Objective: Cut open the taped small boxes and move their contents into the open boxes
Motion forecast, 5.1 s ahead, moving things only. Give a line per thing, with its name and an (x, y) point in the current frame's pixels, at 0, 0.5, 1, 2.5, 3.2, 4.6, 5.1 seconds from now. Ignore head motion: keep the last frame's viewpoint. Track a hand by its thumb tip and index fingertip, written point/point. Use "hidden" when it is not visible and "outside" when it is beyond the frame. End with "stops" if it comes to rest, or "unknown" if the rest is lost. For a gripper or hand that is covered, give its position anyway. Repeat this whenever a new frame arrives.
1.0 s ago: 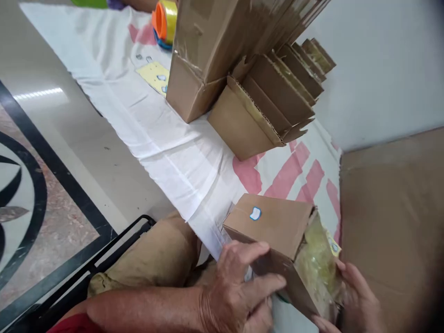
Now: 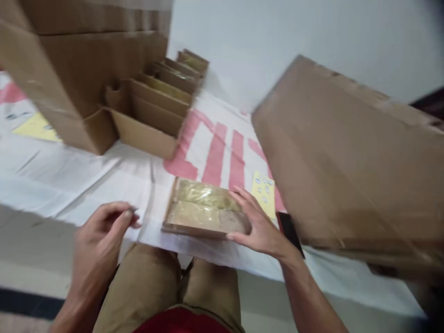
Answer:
small taped cardboard box with printed text: (207, 209) (217, 218) (217, 218) (213, 211) (200, 205) (200, 211) (199, 214)
green utility knife: (271, 222) (271, 222) (271, 222) (272, 220) (237, 202) (218, 203) (210, 205)
small white sticker with blue border: (132, 210) (283, 267) (289, 226) (288, 220) stops
left hand: (140, 212)/(138, 210) (268, 261)/(278, 254) (278, 267)/(290, 259) (184, 210)/(168, 186) (156, 190)/(156, 174) (157, 192)/(160, 177) (176, 191)/(192, 178)
right hand: (229, 234)/(231, 195) (276, 275)/(280, 264) (293, 228)/(290, 233) (266, 216)/(256, 214) (234, 202)/(221, 193) (224, 202)/(228, 210) (222, 211)/(223, 218)

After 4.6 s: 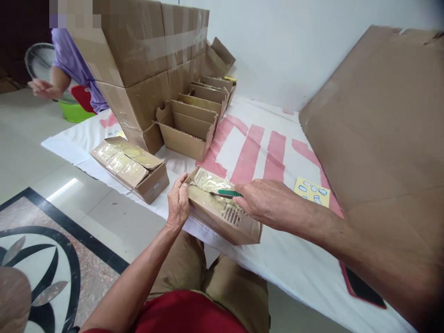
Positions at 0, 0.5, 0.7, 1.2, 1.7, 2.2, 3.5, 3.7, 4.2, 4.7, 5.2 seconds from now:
green utility knife: (230, 193) (224, 195) (241, 206) (269, 216) (276, 229) (289, 242) stops
red snack packet: hidden hidden hidden hidden hidden hidden hidden (223, 206) (223, 206) (217, 193) (267, 198)
left hand: (184, 183)/(188, 173) (200, 185)/(215, 175) (199, 187)/(213, 175) (198, 186)/(211, 176) (194, 192)/(198, 184) (188, 200)/(193, 185) (187, 190)/(192, 186) (176, 204)/(181, 208) (194, 215)/(203, 219) (190, 211)/(202, 214) (220, 204)/(212, 141)
right hand: (239, 196)/(245, 205) (238, 204)/(240, 212) (254, 214)/(259, 224) (279, 220)/(284, 229) (284, 239)/(282, 231) (258, 228)/(257, 221) (252, 228)/(256, 235) (252, 255)/(241, 257) (244, 210)/(235, 197) (240, 190)/(232, 190) (311, 167)/(288, 167)

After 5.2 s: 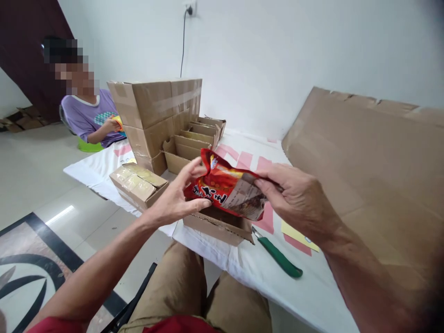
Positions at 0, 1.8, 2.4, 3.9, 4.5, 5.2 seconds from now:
small taped cardboard box with printed text: (219, 222) (219, 222) (219, 222) (225, 219) (208, 178) (181, 161)
red snack packet: (226, 189) (178, 173) (180, 174) (190, 152) stops
right hand: (259, 178)/(248, 179) (186, 173)/(190, 175) (205, 170)/(208, 176) (245, 257)/(266, 221) (212, 196)/(219, 186) (198, 184)/(205, 177)

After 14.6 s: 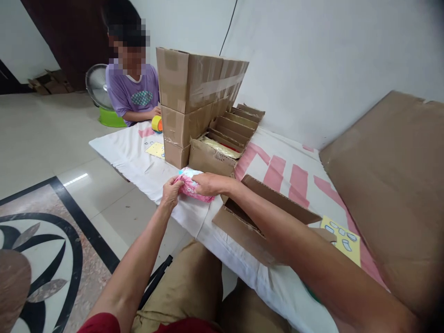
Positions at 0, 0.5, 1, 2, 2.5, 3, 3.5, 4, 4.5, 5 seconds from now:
green utility knife: (308, 281) (308, 281) (308, 281) (308, 281) (308, 281) (308, 281) (308, 281) (304, 280) (353, 328) (359, 331)
small taped plain cardboard box: (264, 225) (264, 225) (270, 222) (200, 178) (210, 167) (202, 174) stops
pink and white wet wipes pack: (194, 184) (197, 178) (205, 178) hidden hidden hidden hidden hidden hidden hidden
left hand: (187, 178)/(183, 177) (192, 185)/(180, 172) (218, 221)/(218, 204) (196, 198)/(174, 186) (204, 184)/(190, 176) (188, 200)/(174, 189) (203, 217)/(200, 201) (224, 250)/(226, 243) (225, 258)/(229, 255) (225, 255)/(231, 255)

